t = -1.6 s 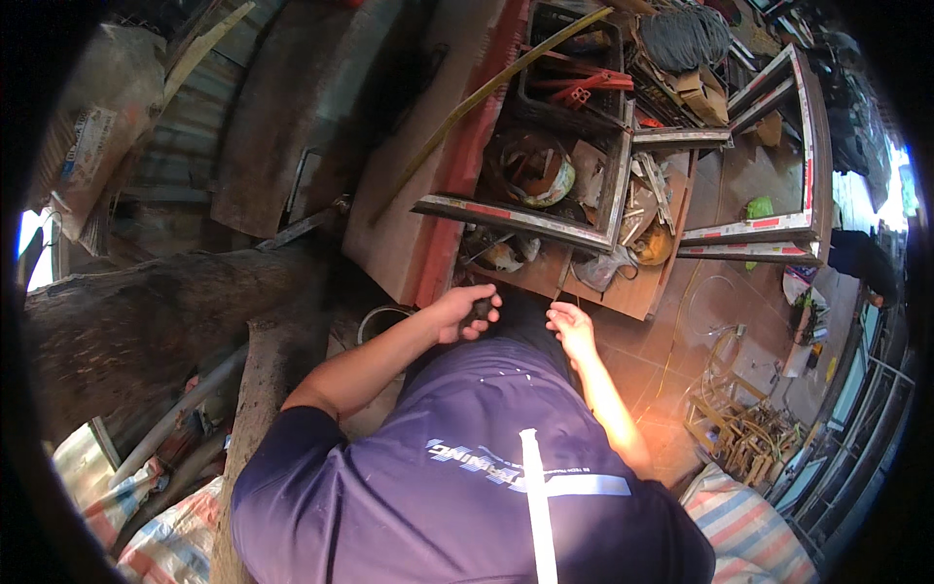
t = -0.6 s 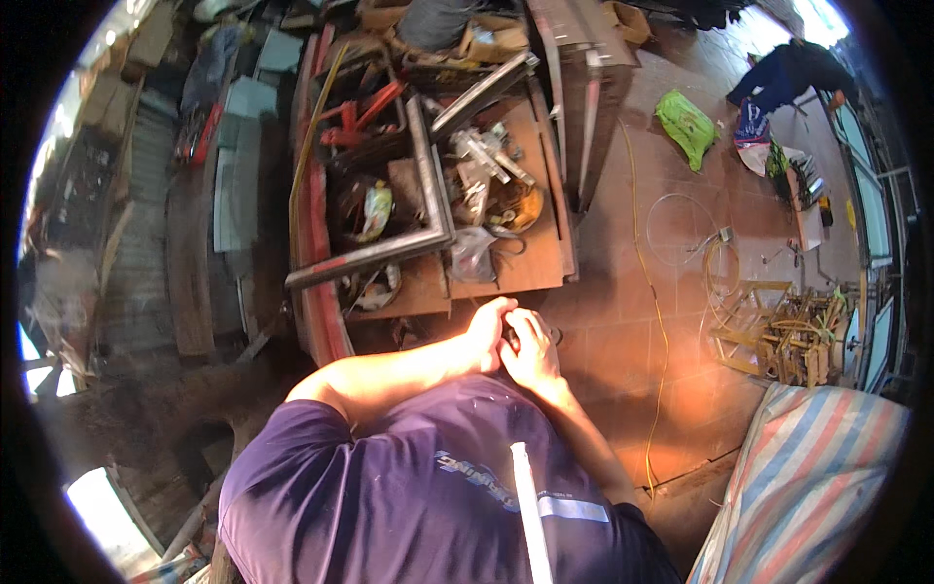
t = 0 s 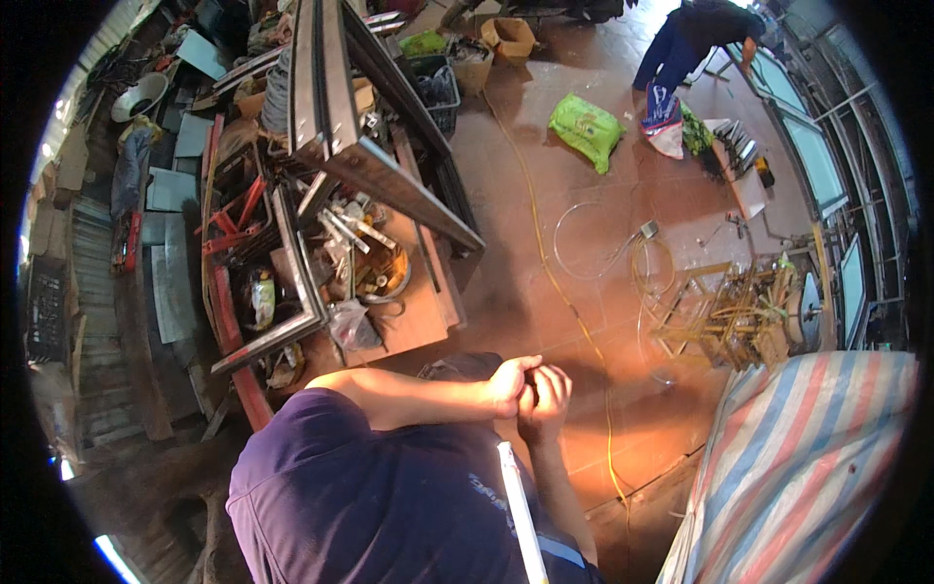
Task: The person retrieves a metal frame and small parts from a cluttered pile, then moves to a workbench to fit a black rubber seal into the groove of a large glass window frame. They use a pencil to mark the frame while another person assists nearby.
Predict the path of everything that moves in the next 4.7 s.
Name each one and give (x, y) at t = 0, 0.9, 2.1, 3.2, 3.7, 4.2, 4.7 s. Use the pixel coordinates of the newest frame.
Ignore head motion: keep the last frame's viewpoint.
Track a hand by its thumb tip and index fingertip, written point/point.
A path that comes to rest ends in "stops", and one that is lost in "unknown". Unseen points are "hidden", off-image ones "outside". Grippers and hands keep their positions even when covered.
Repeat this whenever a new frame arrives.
small dark hardware parts: (528, 380) (588, 127) (554, 19) outside outside outside outside
left hand: (538, 354)/(547, 367) (576, 109)/(595, 118) (536, 12)/(551, 13) outside outside outside outside
right hand: (527, 384)/(534, 369) (588, 122)/(584, 110) (555, 14)/(545, 10) outside outside outside outside

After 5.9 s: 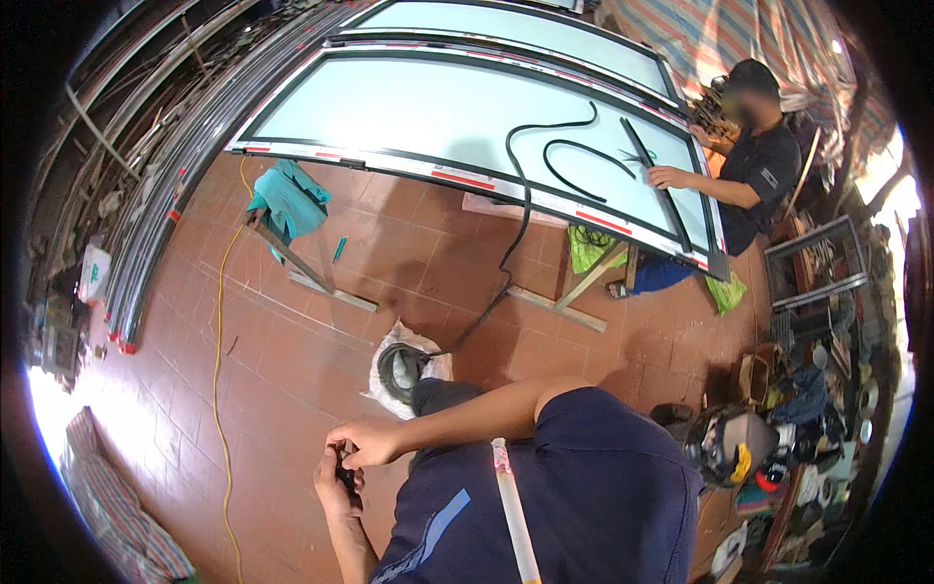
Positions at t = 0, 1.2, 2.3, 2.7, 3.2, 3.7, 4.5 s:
small dark hardware parts: (346, 474) (196, 290) (355, 347) (392, 169) (437, 169) (422, 171) (394, 171)
left hand: (326, 447)/(345, 446) (200, 273)/(208, 282) (379, 336)/(362, 343) (407, 167)/(400, 179) (447, 165)/(437, 169) (432, 165)/(423, 172) (406, 171)/(394, 175)
right hand: (350, 462)/(340, 451) (195, 286)/(199, 278) (365, 426)/(390, 424) (437, 403)/(457, 399) (591, 292)/(603, 287) (652, 243)/(666, 240) (645, 237)/(663, 246)

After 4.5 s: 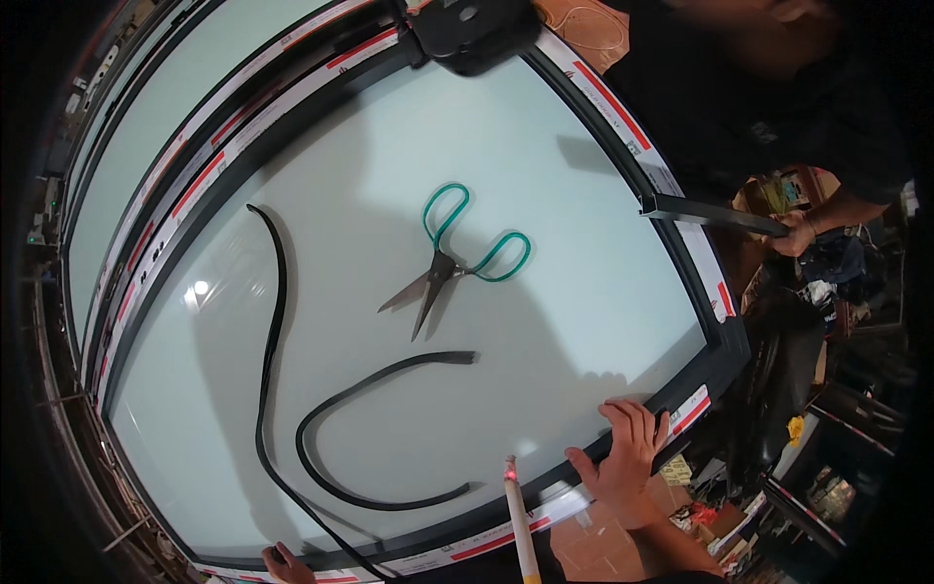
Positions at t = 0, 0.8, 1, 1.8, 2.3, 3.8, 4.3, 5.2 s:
small dark hardware parts: (277, 555) (281, 542) (283, 539) (283, 530) stops
left hand: (278, 541)/(278, 546) (281, 529)/(281, 534) stops
right hand: (569, 445)/(608, 409) (571, 432)/(603, 401) (574, 427)/(603, 398) (577, 411)/(602, 388) (584, 397)/(605, 377) (577, 406)/(599, 385) stops

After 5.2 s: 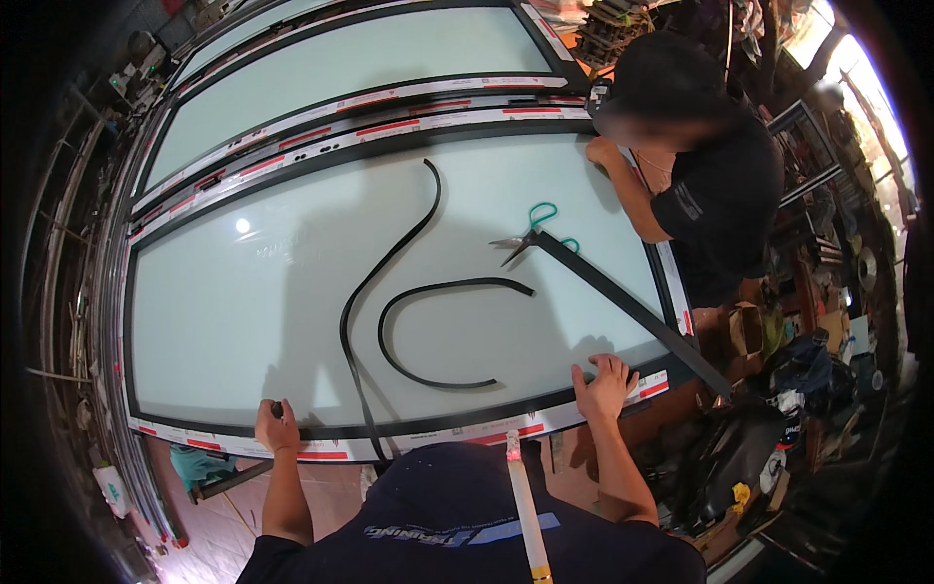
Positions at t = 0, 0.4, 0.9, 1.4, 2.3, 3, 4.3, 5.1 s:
small dark hardware parts: (276, 409) (277, 410) (276, 410) (276, 410) (279, 414) (277, 414) (267, 433) (271, 423)
left hand: (283, 401)/(275, 405) (283, 404)/(276, 406) (282, 403)/(275, 407) (281, 403)/(275, 407) (283, 406)/(276, 409) (282, 406)/(274, 409) (274, 424)/(267, 430) (276, 415)/(270, 419)
right hand: (578, 371)/(594, 362) (579, 372)/(595, 363) (579, 372)/(595, 363) (579, 372)/(595, 363) (582, 376)/(597, 365) (561, 361)/(573, 343) (599, 153)/(601, 152) (551, 221)/(532, 193)

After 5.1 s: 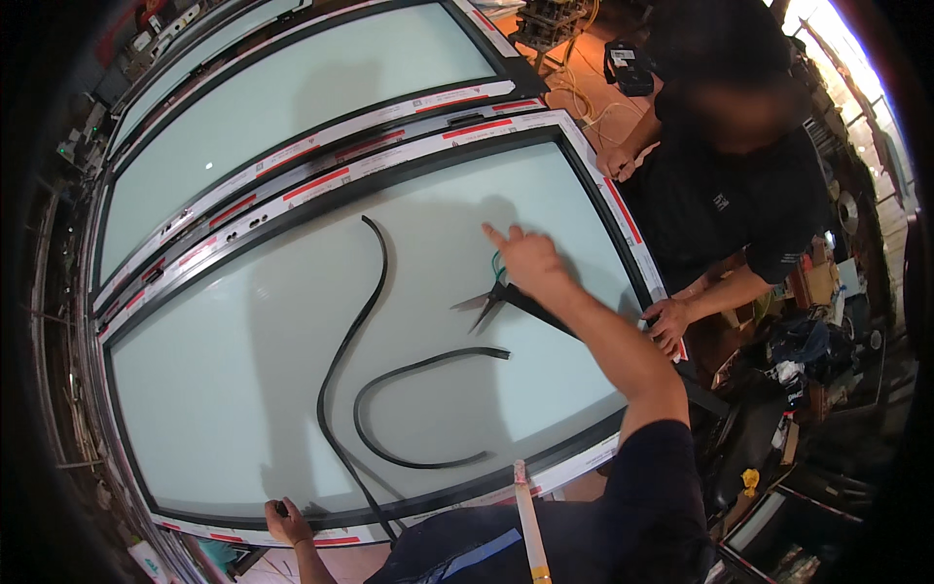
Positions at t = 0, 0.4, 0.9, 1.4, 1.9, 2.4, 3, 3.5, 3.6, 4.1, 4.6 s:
right hand: (518, 263)/(491, 233) (518, 444)/(525, 424) (529, 433)/(540, 421) (443, 484)/(413, 465) (683, 461)/(676, 461) (544, 433)/(550, 417) (537, 430)/(546, 415) stops

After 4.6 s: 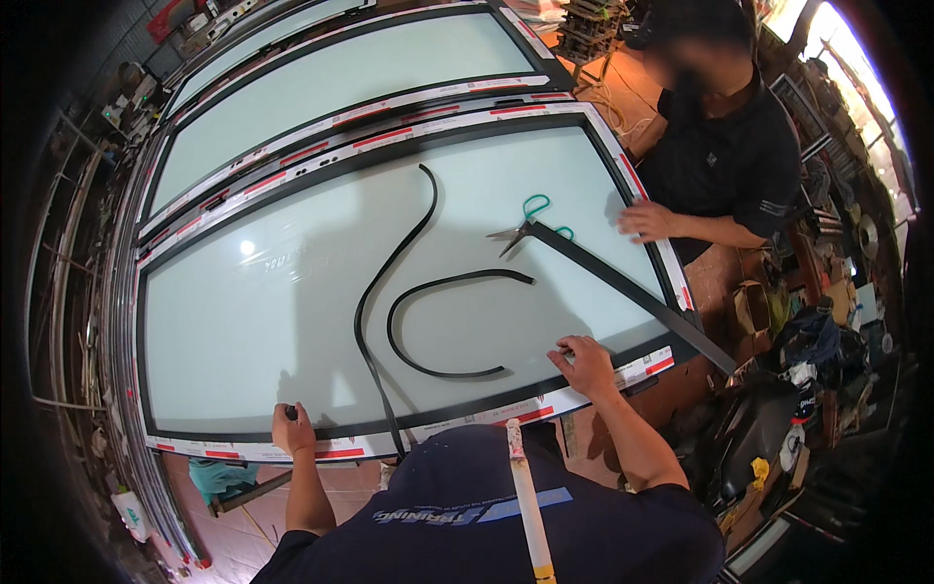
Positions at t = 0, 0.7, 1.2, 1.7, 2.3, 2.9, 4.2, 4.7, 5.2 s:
small dark hardware parts: (290, 412) (291, 412) (291, 412) (290, 412) (290, 413) (290, 412) (342, 362) (340, 359) (367, 391)
left hand: (295, 405)/(287, 409) (296, 405)/(288, 409) (296, 405)/(288, 409) (295, 405)/(287, 408) (295, 406)/(286, 409) (296, 404)/(288, 409) (357, 355)/(348, 351) (358, 355)/(341, 336) (489, 369)/(486, 351)
right hand: (551, 354)/(562, 345) (551, 354)/(562, 345) (551, 354)/(562, 345) (551, 354)/(562, 346) (550, 354)/(562, 346) (549, 352)/(563, 345) (537, 380)/(549, 364) (543, 381)/(554, 364) (622, 445)/(629, 430)

